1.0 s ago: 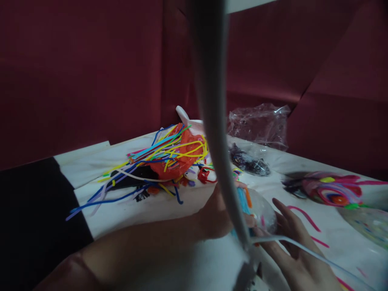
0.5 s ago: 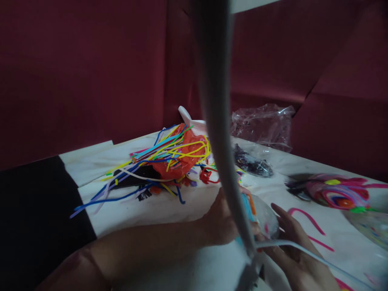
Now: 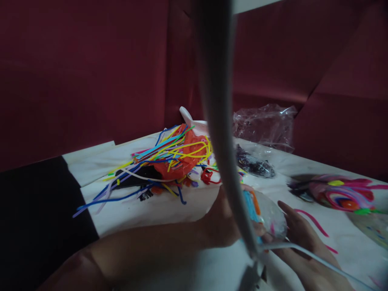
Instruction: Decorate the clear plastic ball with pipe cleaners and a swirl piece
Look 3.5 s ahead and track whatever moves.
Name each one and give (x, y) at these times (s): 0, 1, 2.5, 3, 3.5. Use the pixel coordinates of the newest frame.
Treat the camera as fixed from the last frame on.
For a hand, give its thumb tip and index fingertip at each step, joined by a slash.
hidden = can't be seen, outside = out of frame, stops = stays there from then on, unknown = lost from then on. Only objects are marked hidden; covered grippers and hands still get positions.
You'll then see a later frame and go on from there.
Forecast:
clear plastic ball with blue and orange decoration: (264, 217) (267, 225) (271, 222) (266, 222) (261, 222)
left hand: (270, 235)/(251, 193) (276, 245)/(259, 197) unknown
right hand: (267, 227)/(276, 204) (270, 229)/(276, 205) (275, 223)/(281, 201) unknown

